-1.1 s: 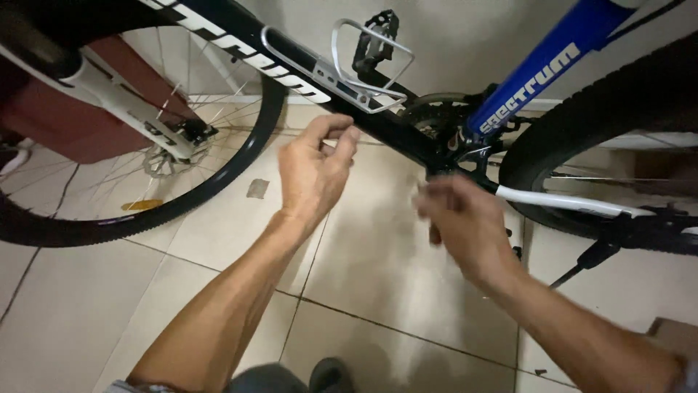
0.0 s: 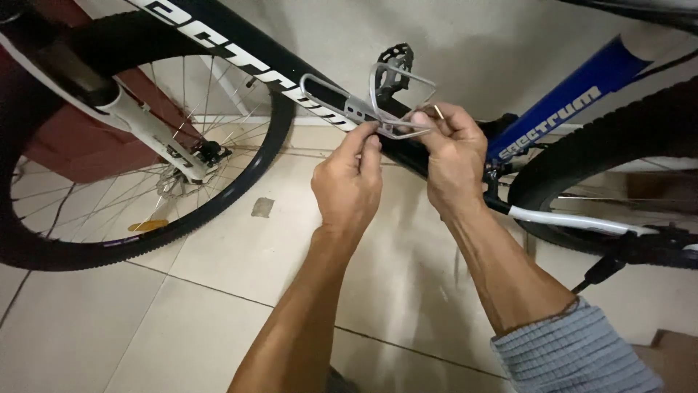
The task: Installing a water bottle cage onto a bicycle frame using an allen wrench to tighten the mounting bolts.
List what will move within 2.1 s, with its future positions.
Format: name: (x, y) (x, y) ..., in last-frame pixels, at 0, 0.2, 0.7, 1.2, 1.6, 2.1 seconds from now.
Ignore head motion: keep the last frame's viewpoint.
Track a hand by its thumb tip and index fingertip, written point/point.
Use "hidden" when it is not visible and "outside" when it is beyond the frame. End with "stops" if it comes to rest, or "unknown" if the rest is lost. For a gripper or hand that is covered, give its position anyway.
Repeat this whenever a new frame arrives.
small metal allen wrench: (438, 112) (433, 115) (424, 114) (416, 113) stops
left hand: (369, 140)/(376, 125) (374, 137)/(378, 121) (376, 128)/(379, 114) (395, 129)/(395, 124) (394, 124)/(393, 121) (400, 122)/(397, 123)
right hand: (415, 114)/(421, 105) (410, 116)/(416, 106) (407, 118)/(413, 106) (410, 120)/(411, 106) (433, 112)/(428, 100) (432, 106)/(425, 95)

